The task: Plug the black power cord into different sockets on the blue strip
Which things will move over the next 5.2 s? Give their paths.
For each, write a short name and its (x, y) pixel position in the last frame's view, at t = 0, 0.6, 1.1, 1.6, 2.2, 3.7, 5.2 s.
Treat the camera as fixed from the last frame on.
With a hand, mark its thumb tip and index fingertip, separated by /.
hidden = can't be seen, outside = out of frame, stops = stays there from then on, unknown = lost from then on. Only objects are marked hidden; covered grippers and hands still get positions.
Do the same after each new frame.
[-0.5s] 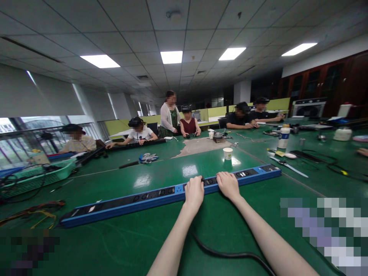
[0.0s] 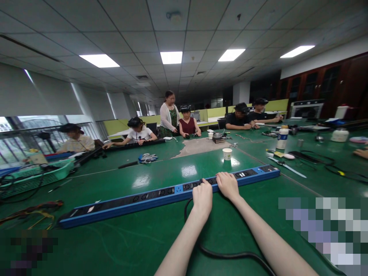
black power cord with plug: (207, 252) (194, 236) (200, 226) (210, 223) (221, 204) (220, 200) (230, 221)
left hand: (206, 187)/(205, 180) (186, 184)/(187, 183) stops
right hand: (219, 176)/(218, 177) (213, 169)/(212, 171) (202, 171)/(199, 170) (218, 176)/(218, 173) (216, 170)/(220, 172) (214, 160)/(218, 161) (234, 175)/(231, 173)

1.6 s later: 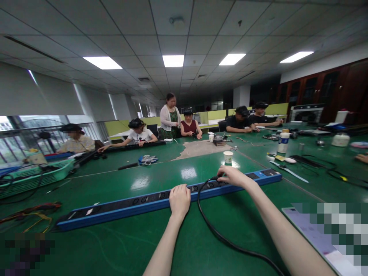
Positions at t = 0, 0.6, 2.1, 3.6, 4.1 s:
black power cord with plug: (212, 228) (223, 208) (221, 204) (232, 226) (232, 223)
right hand: (219, 179)/(219, 177) (218, 173)/(222, 176) (215, 163)/(220, 164) (235, 179)/(232, 176) (235, 179)/(230, 177)

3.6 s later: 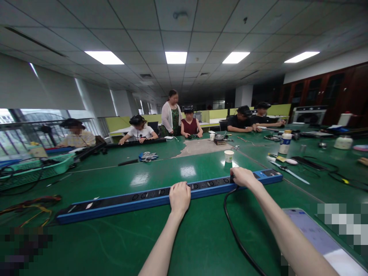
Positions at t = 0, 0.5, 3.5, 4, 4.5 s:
black power cord with plug: (231, 225) (232, 222) (266, 221) (264, 223) (265, 213)
right hand: (236, 178)/(233, 175) (235, 178)/(231, 176) (267, 172)/(264, 168) (268, 174)/(264, 170) (267, 175)/(264, 170)

